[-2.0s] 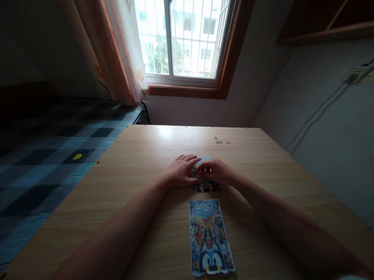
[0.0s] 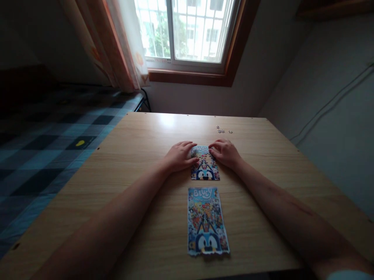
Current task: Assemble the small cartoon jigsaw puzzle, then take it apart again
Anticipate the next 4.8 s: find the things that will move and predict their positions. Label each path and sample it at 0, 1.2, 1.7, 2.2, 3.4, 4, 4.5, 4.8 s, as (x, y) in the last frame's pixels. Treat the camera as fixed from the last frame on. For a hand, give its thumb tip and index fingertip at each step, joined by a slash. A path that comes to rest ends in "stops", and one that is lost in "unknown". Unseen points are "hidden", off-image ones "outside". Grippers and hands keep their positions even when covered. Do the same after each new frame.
left hand: (198, 160)/(197, 146) (190, 149)/(190, 143) stops
right hand: (210, 150)/(209, 149) (222, 144)/(226, 130) (218, 141)/(224, 131) (219, 132)/(223, 126) (238, 132)/(240, 120) (232, 132)/(229, 129) (229, 129)/(227, 127) (229, 129)/(226, 127)

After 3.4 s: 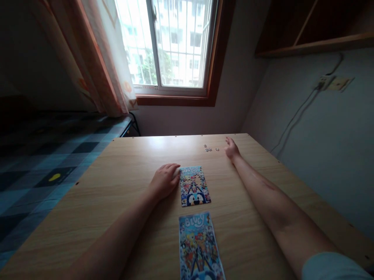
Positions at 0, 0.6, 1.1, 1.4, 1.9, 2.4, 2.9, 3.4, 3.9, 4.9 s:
small jigsaw piece: (210, 150) (210, 150) (210, 150) (210, 150) (210, 150) (210, 149) (211, 150) (212, 150) (211, 142) (194, 173)
left hand: (179, 174)/(181, 167) (179, 173)/(181, 167) (179, 174)/(181, 167) (179, 173)/(181, 167) (178, 174)/(181, 168) (178, 175)/(181, 168) (178, 175)/(181, 169) (178, 175)/(181, 169) (179, 175)/(182, 168) (186, 176)/(186, 176)
right hand: (227, 149)/(226, 138) (221, 149)/(218, 146) (218, 146)/(216, 145) (217, 146)/(215, 144) (218, 149)/(215, 145) (211, 151)/(208, 147) (212, 153)/(210, 151) (213, 153)/(211, 150) (214, 145)/(210, 144) (194, 177)/(193, 171)

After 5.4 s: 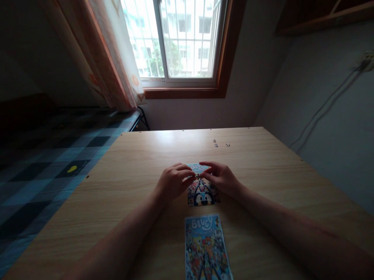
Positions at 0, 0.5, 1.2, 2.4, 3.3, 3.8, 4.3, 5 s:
left hand: (196, 177)/(196, 178) (195, 177)/(196, 178) (193, 175)/(193, 175) (196, 179)/(197, 180) (197, 175)/(197, 175) (195, 175)/(197, 176) (196, 176)/(196, 176) (184, 170)/(187, 169)
right hand: (201, 175)/(198, 164) (206, 169)/(200, 162) (209, 167)/(205, 164) (200, 179)/(195, 173) (202, 174)/(199, 172) (202, 175)/(200, 173) (202, 175)/(201, 174) (203, 180)/(202, 181)

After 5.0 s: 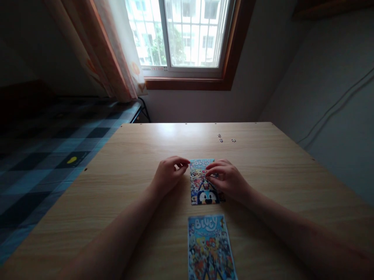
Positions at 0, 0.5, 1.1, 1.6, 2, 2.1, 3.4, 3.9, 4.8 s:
small jigsaw piece: (205, 174) (207, 175) (207, 174) (209, 172) (212, 174) (212, 174) (211, 167) (210, 171) (214, 166)
right hand: (207, 177)/(207, 178) (208, 175)/(207, 175) (208, 176)/(207, 177) (212, 175)/(211, 177) (214, 173)/(215, 174) (214, 173)/(215, 174) (212, 171)/(210, 169) (211, 175)/(209, 172) (216, 168)/(215, 163)

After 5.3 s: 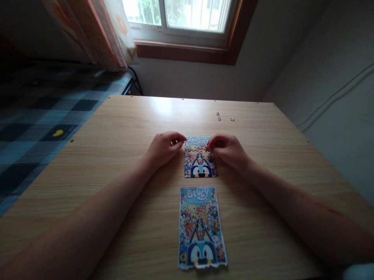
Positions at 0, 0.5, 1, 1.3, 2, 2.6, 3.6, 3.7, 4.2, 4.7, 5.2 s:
small jigsaw piece: (207, 149) (207, 145) (208, 145) (209, 142) (222, 139) stops
small jigsaw piece: (232, 120) (232, 120) (232, 120) (232, 120) (232, 120) (232, 120) (227, 123) (219, 128) (194, 147) (191, 151) (192, 150)
right hand: (209, 149)/(209, 149) (208, 145)/(212, 144) (208, 144)/(211, 144) (209, 144)/(211, 144) (230, 131)/(225, 128) (229, 128)/(235, 118) (227, 121)/(227, 121) (221, 126)/(221, 126) (195, 148)/(193, 148) (195, 150)/(191, 150) (202, 144)/(196, 143)

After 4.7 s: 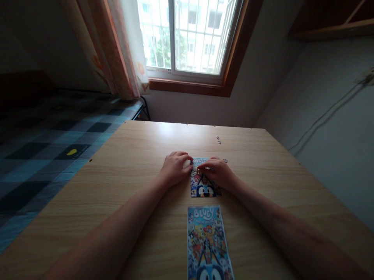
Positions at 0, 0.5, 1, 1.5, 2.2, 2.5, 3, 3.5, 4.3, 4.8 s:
left hand: (192, 166)/(193, 162) (191, 165)/(193, 162) (191, 167)/(194, 165) (191, 167)/(194, 165) (192, 167)/(194, 165) (193, 167)/(195, 166) (193, 167)/(195, 166) (193, 167)/(197, 165) (194, 169)/(199, 166) (192, 166)/(197, 162)
right hand: (201, 170)/(197, 170) (207, 165)/(202, 163) (200, 173)/(199, 171) (211, 162)/(207, 157) (208, 166)/(206, 163) (209, 165)/(205, 162) (208, 166)/(204, 163) (217, 156)/(213, 154) (234, 148)/(230, 145) (224, 146)/(224, 141)

